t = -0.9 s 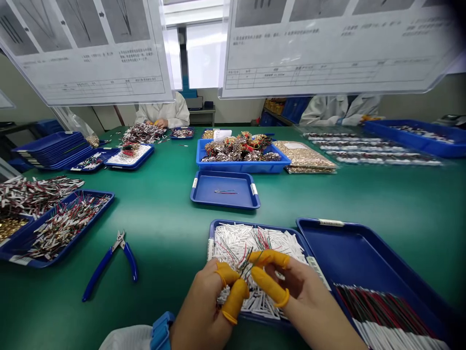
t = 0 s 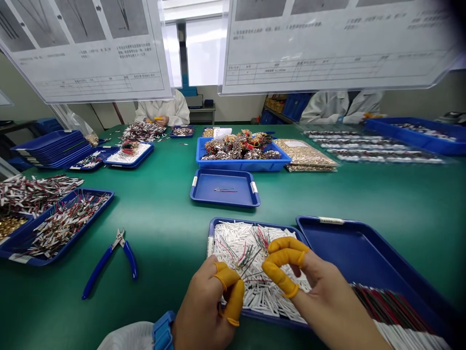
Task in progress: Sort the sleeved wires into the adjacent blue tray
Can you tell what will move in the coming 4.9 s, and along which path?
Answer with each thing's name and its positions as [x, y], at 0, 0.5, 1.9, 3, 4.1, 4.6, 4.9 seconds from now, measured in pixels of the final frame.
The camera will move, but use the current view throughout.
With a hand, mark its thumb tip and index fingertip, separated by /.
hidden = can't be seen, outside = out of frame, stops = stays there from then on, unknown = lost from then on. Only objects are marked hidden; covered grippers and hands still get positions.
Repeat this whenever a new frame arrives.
left hand: [238, 286]/[244, 298] [238, 281]/[241, 294] [233, 280]/[241, 286] [230, 278]/[236, 288] [236, 291]/[244, 296] [239, 299]/[246, 303] [239, 297]/[248, 303]
right hand: [266, 266]/[265, 265] [270, 270]/[270, 265] [266, 261]/[259, 252] [275, 259]/[278, 248] [271, 262]/[273, 252] [270, 263]/[263, 248] [259, 270]/[257, 260]

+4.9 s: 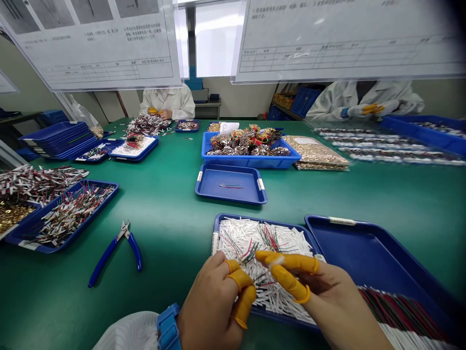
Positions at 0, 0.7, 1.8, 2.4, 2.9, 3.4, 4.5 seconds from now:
red, green and black wire set: [265, 273] [265, 275] [255, 271] [257, 272] [264, 283] [395, 298] hidden
small bundle of unsleeved wires: [249, 253] [249, 253] [249, 253] [249, 253] [249, 253] [249, 253] [255, 260]
left hand: [245, 293]/[254, 300] [258, 289]/[263, 294] [250, 282]/[255, 289] [249, 290]/[256, 307] [271, 297]/[267, 320] [218, 249]/[248, 246] [236, 252]/[256, 264]
right hand: [269, 268]/[266, 257] [256, 265]/[260, 247] [258, 277]/[253, 269] [255, 285]/[248, 267] [255, 289]/[257, 286] [389, 285]/[393, 292] [253, 271]/[246, 261]

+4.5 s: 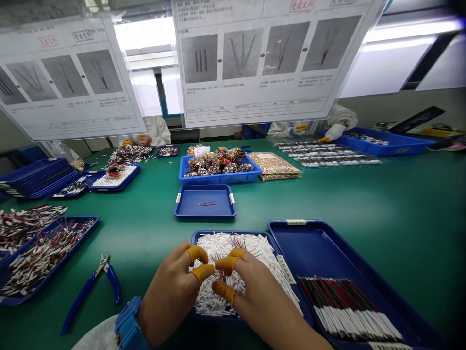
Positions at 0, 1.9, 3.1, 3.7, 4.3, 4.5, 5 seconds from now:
red, green and black wire set: hidden [222, 272] [228, 281] [232, 293] [222, 268] [223, 268] [229, 271]
left hand: [200, 265]/[217, 273] [211, 288]/[213, 292] [220, 296]/[223, 305] [226, 299]/[225, 324] [212, 286]/[217, 290] [214, 288]/[220, 290] [215, 289]/[222, 295]

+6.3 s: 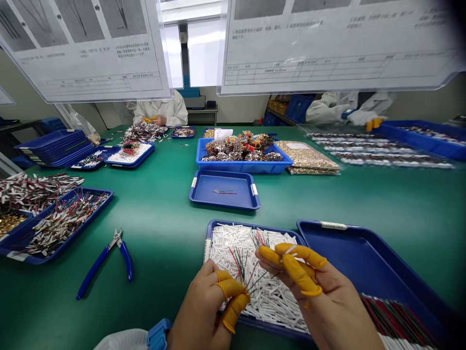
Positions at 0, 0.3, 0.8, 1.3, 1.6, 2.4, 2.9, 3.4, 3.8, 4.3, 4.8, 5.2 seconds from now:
red, green and black wire set: [259, 276] [259, 279] [259, 285] [259, 283] [257, 288] [250, 280] [243, 281] [250, 283] [298, 279] outside outside hidden
left hand: [244, 296]/[253, 301] [246, 296]/[253, 303] [252, 303]/[257, 315] [251, 302]/[256, 313] [252, 299]/[256, 307] [250, 298]/[249, 305] [233, 293]/[234, 317] [260, 311]/[251, 306] [247, 297]/[249, 289] [220, 267]/[240, 280] [223, 269]/[247, 282] [216, 277]/[229, 274]
right hand: [284, 257]/[278, 246] [279, 264]/[270, 254] [277, 271]/[265, 258] [259, 274]/[256, 264] [265, 271]/[265, 238] [249, 281]/[241, 255] [241, 296]/[232, 282] [253, 288]/[249, 283] [291, 285]/[285, 272] outside [454, 321]/[447, 330] [274, 297]/[263, 293]

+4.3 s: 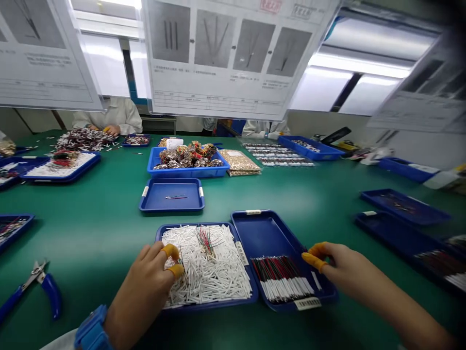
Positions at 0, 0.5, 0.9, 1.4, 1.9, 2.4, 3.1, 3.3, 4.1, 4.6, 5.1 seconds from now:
red, green and black wire set: hidden hidden hidden hidden [182, 258] [183, 262] [191, 270] [190, 270] [189, 266] [187, 257] [176, 242]
small bundle of unsleeved wires: [182, 269] [182, 269] [182, 269] [180, 263] [179, 250] [184, 246] [183, 238] stops
left hand: [166, 269]/[183, 275] [169, 270]/[189, 275] [161, 280]/[175, 273] [168, 293]/[176, 285] [176, 277]/[183, 273] [177, 271]/[179, 272] [180, 284]/[185, 279] [188, 296]/[187, 257] [176, 280]/[183, 283] [174, 274]/[179, 282] [156, 265]/[168, 263]
right hand: [317, 262]/[308, 262] [303, 259]/[301, 265] [209, 280]/[202, 280] [198, 275]/[190, 278] [185, 270]/[180, 278] [185, 259]/[188, 262] [196, 253]/[197, 258] [196, 252]/[197, 255] [196, 250]/[196, 253] [192, 251]/[196, 259] [192, 278]/[181, 280]

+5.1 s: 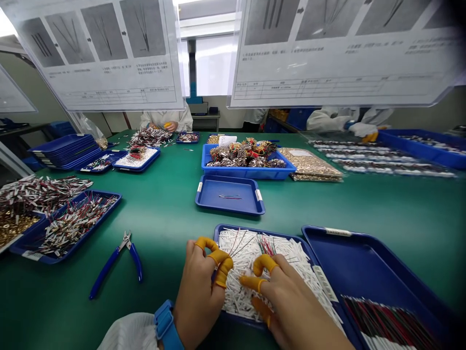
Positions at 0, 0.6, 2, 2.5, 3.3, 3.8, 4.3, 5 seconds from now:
red, green and black wire set: [242, 246] [249, 257] [261, 269] [262, 272] [256, 267] [269, 283] [266, 281] [262, 274]
left hand: [222, 265]/[234, 266] [234, 278]/[246, 279] [246, 285]/[251, 288] [247, 287]/[255, 290] [244, 283]/[252, 285] [256, 300]/[263, 307] [255, 295]/[261, 302] [259, 293]/[253, 310]
right hand: [257, 290]/[244, 287] [263, 280]/[246, 269] [280, 260]/[281, 254] [282, 257]/[270, 246] [272, 266]/[264, 256] [285, 262]/[278, 258] [274, 260]/[266, 238] [258, 278]/[247, 256]

